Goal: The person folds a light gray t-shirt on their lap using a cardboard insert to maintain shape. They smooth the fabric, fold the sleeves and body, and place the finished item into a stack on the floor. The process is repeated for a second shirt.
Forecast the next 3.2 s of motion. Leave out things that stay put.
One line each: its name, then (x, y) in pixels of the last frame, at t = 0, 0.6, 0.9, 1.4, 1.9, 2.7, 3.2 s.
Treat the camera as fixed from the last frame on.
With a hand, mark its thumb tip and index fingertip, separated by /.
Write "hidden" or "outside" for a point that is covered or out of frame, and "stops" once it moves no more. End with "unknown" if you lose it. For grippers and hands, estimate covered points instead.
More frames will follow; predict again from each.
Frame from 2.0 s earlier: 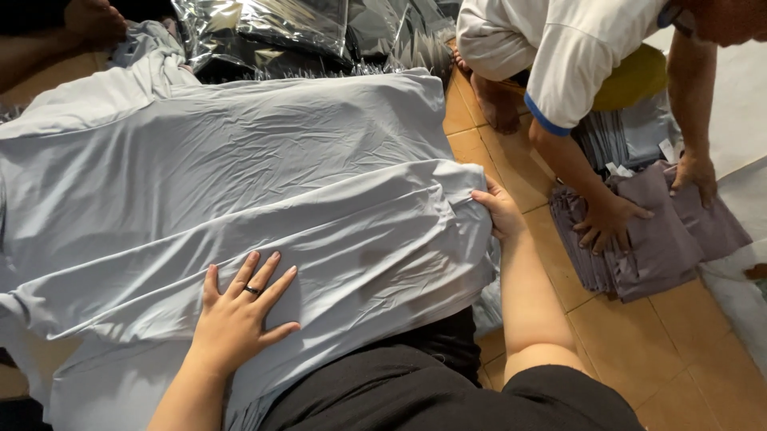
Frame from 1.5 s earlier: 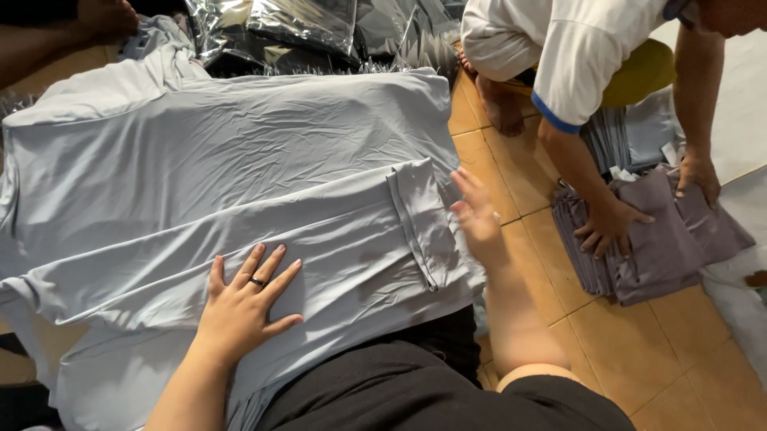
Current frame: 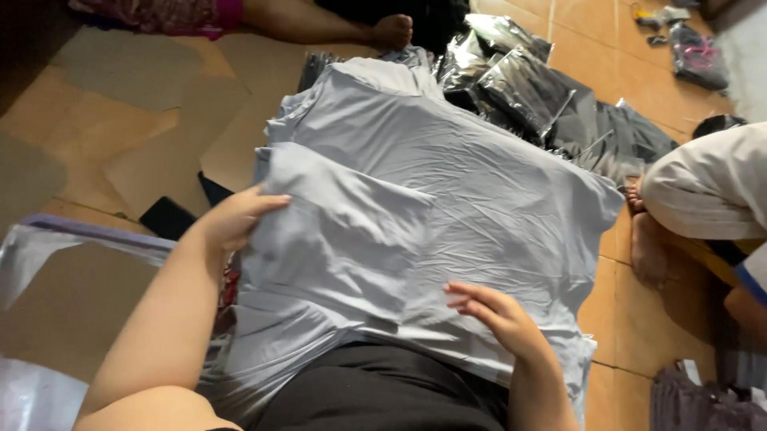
light gray t-shirt: (336, 239) (329, 236) (410, 236) (407, 237) (408, 234) (409, 239) (402, 239)
left hand: (296, 205)/(303, 188) (273, 199)/(274, 183) (336, 202)/(331, 182) (327, 229)/(348, 208) (412, 225)/(411, 189) (330, 203)/(324, 166) (315, 192)/(307, 155)
right hand: (470, 305)/(451, 285) (398, 252)/(400, 231) (472, 255)/(476, 236) (477, 270)/(502, 237) (437, 226)/(453, 197) (450, 293)/(482, 256) (464, 250)/(463, 240)

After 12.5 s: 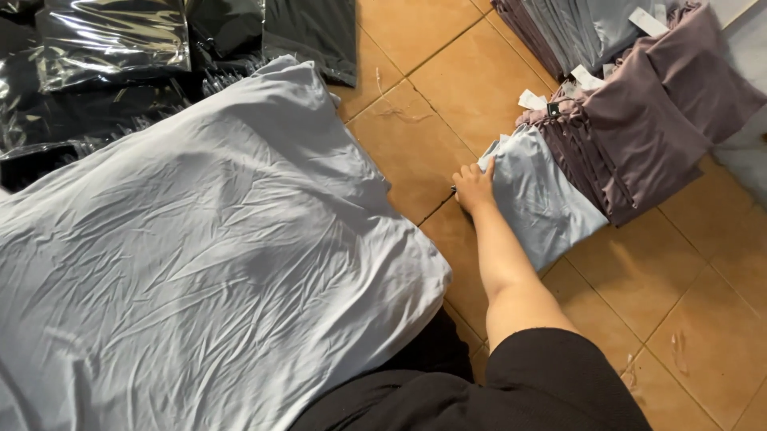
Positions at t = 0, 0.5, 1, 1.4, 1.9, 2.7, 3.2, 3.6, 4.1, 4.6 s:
light gray t-shirt: (542, 198) (526, 201) (519, 193) (458, 239) stops
light gray t-shirt: (192, 275) (192, 275) (192, 275) (224, 274) (235, 255) (220, 270) (232, 263) (207, 292) (212, 266) (164, 318)
right hand: (460, 190)/(458, 179) (413, 185)/(409, 187) (448, 186)/(466, 162) (377, 208)/(383, 214) (410, 190)/(436, 205) (415, 181)/(431, 187) (417, 184)/(424, 182) (277, 131)/(261, 106) (204, 57)/(228, 66) (160, 111)/(109, 79)

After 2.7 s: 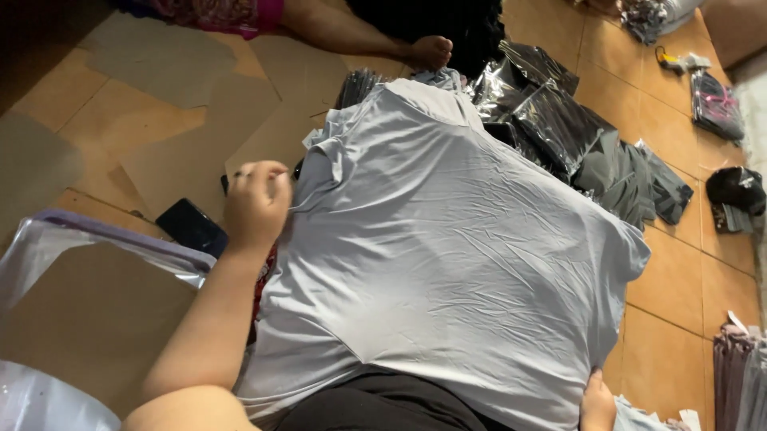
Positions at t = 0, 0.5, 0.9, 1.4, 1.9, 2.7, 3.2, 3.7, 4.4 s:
brown cardboard insert: (270, 144) (270, 144) (270, 144) (270, 144) (270, 144) (270, 144) (271, 147) (270, 141) (279, 107)
left hand: (279, 178)/(283, 173) (310, 129)/(304, 140) (376, 112)/(359, 97) (398, 78)/(378, 78) (424, 98)/(434, 66) (275, 201)/(257, 173) (215, 163)/(208, 163) (234, 170)/(218, 173) (203, 176)/(217, 169)
right hand: (600, 366)/(589, 381) (587, 367)/(580, 371) (615, 259)/(627, 243) (604, 189)/(599, 201) (591, 191)/(615, 169) (609, 349)/(654, 340) (518, 260)/(531, 245) (512, 253)/(521, 238) (508, 259)/(539, 243)

